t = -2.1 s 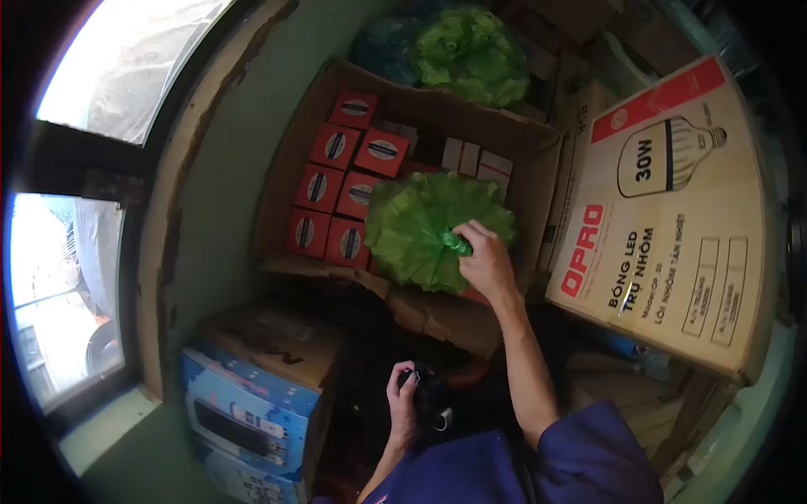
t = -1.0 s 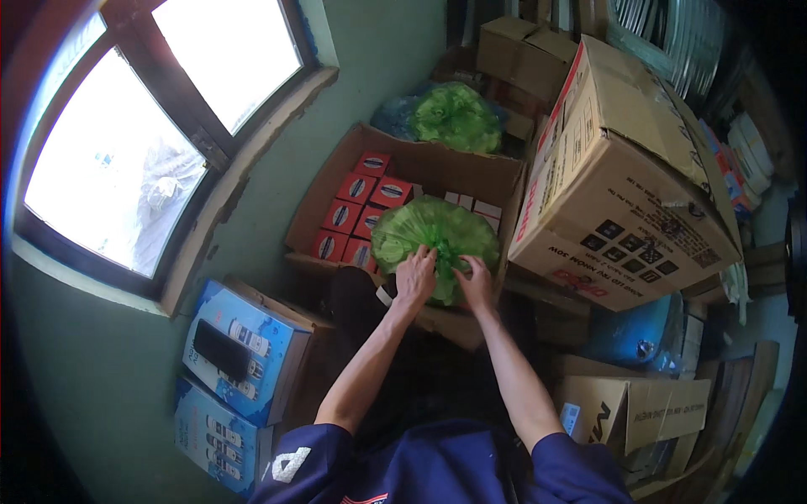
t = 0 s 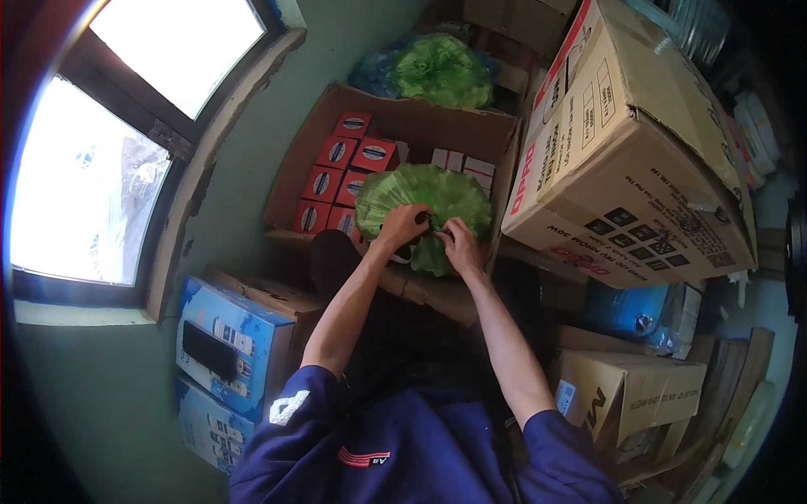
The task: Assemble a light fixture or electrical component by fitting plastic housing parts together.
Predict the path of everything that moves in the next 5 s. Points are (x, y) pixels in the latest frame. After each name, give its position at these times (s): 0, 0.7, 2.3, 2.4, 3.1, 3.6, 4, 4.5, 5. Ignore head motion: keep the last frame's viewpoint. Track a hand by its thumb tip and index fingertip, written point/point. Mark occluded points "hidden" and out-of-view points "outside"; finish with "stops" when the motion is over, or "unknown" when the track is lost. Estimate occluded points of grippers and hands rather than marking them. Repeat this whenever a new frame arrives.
green plastic bag of fittings: (424, 212) (405, 208) (424, 216) (421, 216) (410, 222) (410, 230) (418, 229) (424, 221) (395, 222)
black cloth: (403, 248) (413, 250) hidden hidden (395, 301) (386, 333) (381, 338) (384, 320) (361, 330)
left hand: (426, 223)/(429, 212) (423, 214)/(420, 205) (420, 244)/(416, 231) (417, 249)/(413, 234) (397, 269)/(386, 260) (396, 291)/(395, 274) (390, 303)/(385, 299) (375, 287)/(380, 281) (344, 303)/(347, 296)
right hand: (442, 232)/(448, 227) (434, 227)/(442, 233) (452, 231)/(442, 213) (455, 228)/(444, 215) (446, 246)/(433, 227) (500, 247)/(499, 250) (441, 270)/(449, 267) (440, 242)/(442, 236) (403, 188)/(407, 173)

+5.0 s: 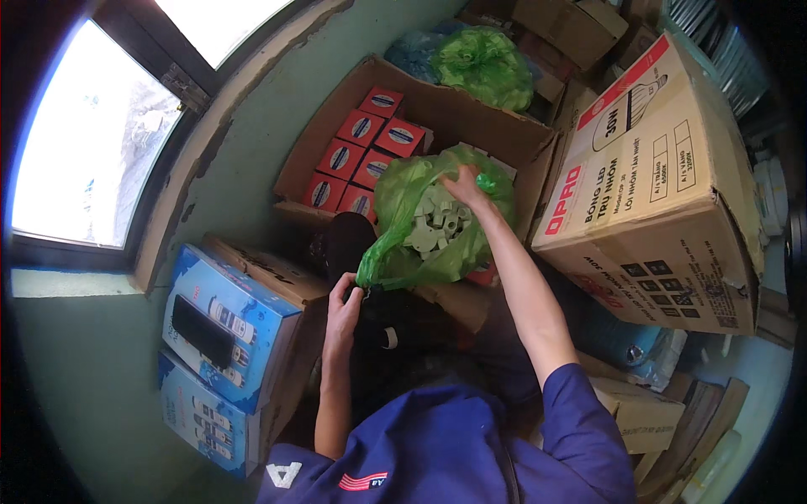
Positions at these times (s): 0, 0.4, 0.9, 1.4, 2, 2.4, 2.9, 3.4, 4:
green plastic bag of fittings: (436, 218) (446, 216) (467, 221) stops
black cloth: (376, 323) (388, 297) (401, 270) (481, 293) (494, 282) (471, 320) (488, 306) (513, 277) (508, 277)
left hand: (362, 292)/(366, 285) (445, 291)/(457, 270) (407, 233)/(397, 217) (472, 260)/(473, 249) (495, 301)/(500, 267) (476, 288)/(476, 289) (490, 281)/(494, 286) (504, 266)/(504, 251) (474, 238)/(477, 228)
right hand: (438, 178)/(444, 163) (461, 208)/(467, 184) (479, 238)/(498, 217) (519, 260)/(496, 248) (508, 268)/(488, 260) (483, 291)/(452, 289) (506, 279)/(485, 275) (513, 271)/(512, 260) (500, 276)/(505, 263)

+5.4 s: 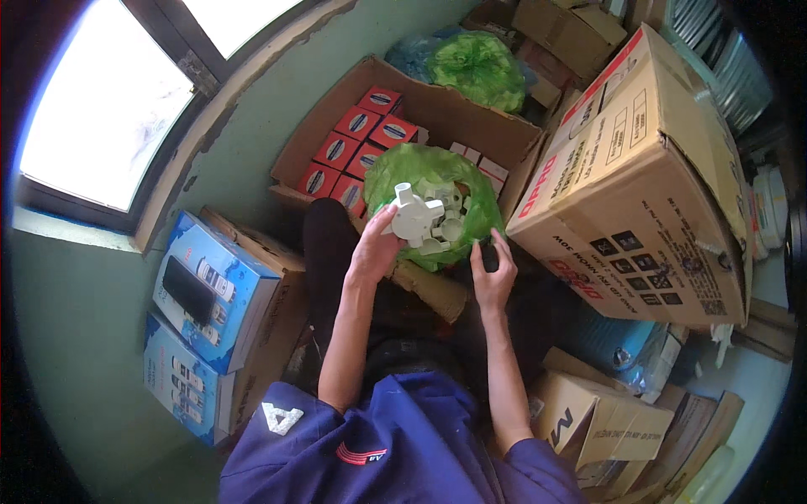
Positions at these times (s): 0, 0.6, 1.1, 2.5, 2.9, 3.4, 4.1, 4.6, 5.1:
black cloth: (489, 258) (425, 250) (450, 242) (473, 235) (452, 237) (503, 239) (493, 244) (473, 252) (437, 247)
white round junction box: (414, 217) (407, 233) (417, 252) (435, 234) (420, 227) (436, 229) (445, 235) (435, 220) (426, 218)
left hand: (389, 207)/(408, 200) (394, 213)/(423, 210) (401, 222)/(429, 218) (411, 201)/(449, 201) (406, 202)/(441, 198) (410, 205)/(437, 192) (434, 206)/(448, 202) (448, 213)/(425, 182) (402, 196)/(439, 186)
right hand: (475, 246)/(486, 236) (405, 256)/(419, 225) (427, 247)/(444, 226) (448, 231)/(470, 215) (431, 239)/(453, 215) (480, 226)/(491, 223) (481, 234)/(486, 226) (455, 244)/(468, 231) (426, 244)/(441, 226)

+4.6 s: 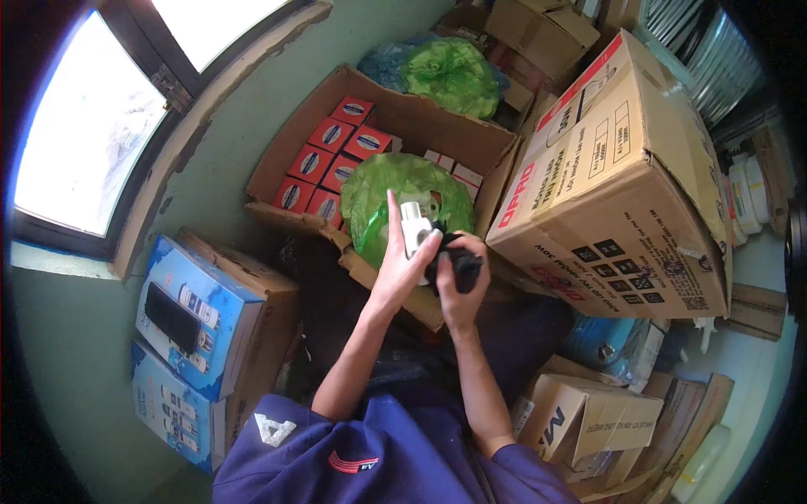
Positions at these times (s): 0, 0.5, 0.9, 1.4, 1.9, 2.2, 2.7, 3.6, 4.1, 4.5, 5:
black cloth: (458, 266) (422, 264) (437, 256) (438, 249) (437, 245) (456, 238) (447, 247) (421, 249) (406, 250) (420, 258) (400, 248)
white round junction box: (417, 236) (408, 235) (401, 242) (403, 246) (405, 255) (401, 243) (393, 247) (399, 238) (436, 228) (444, 222) (450, 233)
left hand: (431, 229)/(405, 197) (384, 214)/(420, 201) (387, 213)/(412, 199) (406, 225)/(419, 219) (391, 220)/(419, 219) (366, 209)/(409, 205) (382, 216)/(402, 214) (374, 217)/(394, 210) (404, 224)/(399, 218) (430, 238)/(416, 230) (400, 220)/(390, 219)
right hand: (439, 259)/(451, 245) (410, 262)/(425, 243) (425, 251)/(436, 235) (423, 236)/(431, 222) (422, 234)/(430, 224) (449, 224)/(454, 218) (435, 238)/(441, 222) (385, 265)/(422, 197) (444, 229)/(427, 210) (469, 226)/(434, 206) (467, 234)/(440, 203)

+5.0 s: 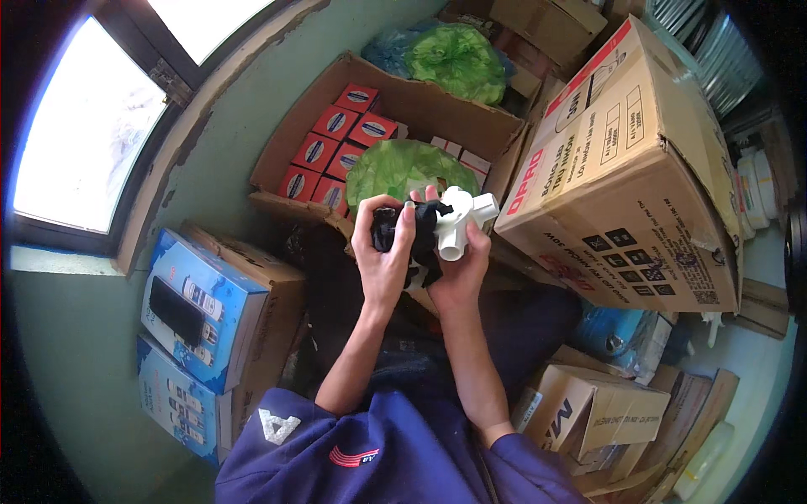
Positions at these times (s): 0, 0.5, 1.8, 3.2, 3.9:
black cloth: (407, 236) (422, 221) (333, 218) (334, 208) (349, 206)
white round junction box: (459, 220) (471, 222) (408, 249) hidden hidden
left hand: (407, 207)/(397, 206) (391, 207)/(403, 198) (305, 193)/(326, 196) (297, 186)/(317, 184) (315, 181)/(333, 181)
right hand: (476, 221)/(449, 189) (472, 230)/(474, 186) (408, 262)/(417, 216) (444, 232)/(455, 218) (443, 223)/(454, 207)

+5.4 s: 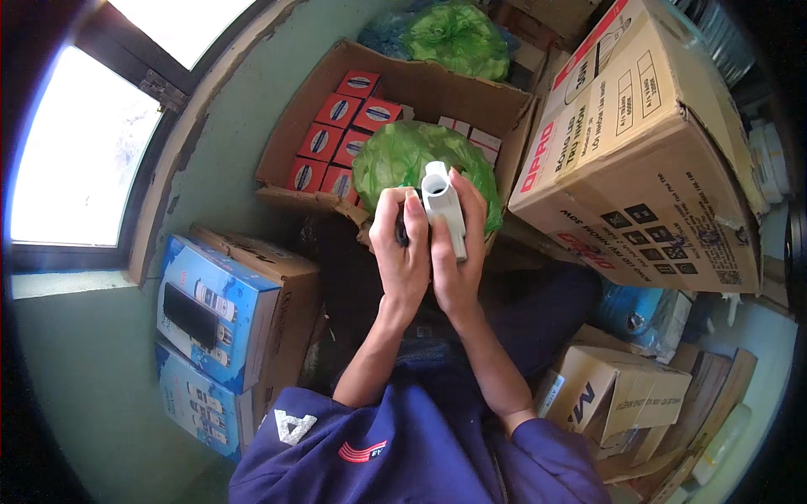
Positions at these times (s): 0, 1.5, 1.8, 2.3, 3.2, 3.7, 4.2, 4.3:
black cloth: (403, 229) (425, 236) (417, 234) (418, 233) (403, 217) (393, 216) (408, 221) (400, 220)
white round junction box: (444, 208) (485, 238) (468, 241) (455, 209) (457, 217) (458, 226) (468, 214) (456, 226)
left hand: (405, 198)/(417, 204) (430, 211)/(424, 210) (393, 198)/(397, 202) (391, 202)/(401, 201) (435, 222)/(418, 191) (397, 193)/(389, 192) (418, 200)/(400, 199) (405, 196)/(394, 198)
right hand: (429, 232)/(447, 181) (513, 215)/(472, 234) (510, 218)/(471, 219) (461, 223)/(469, 168) (485, 191)/(454, 168) (479, 205)/(469, 184) (486, 199)/(480, 181) (477, 211)/(475, 190)

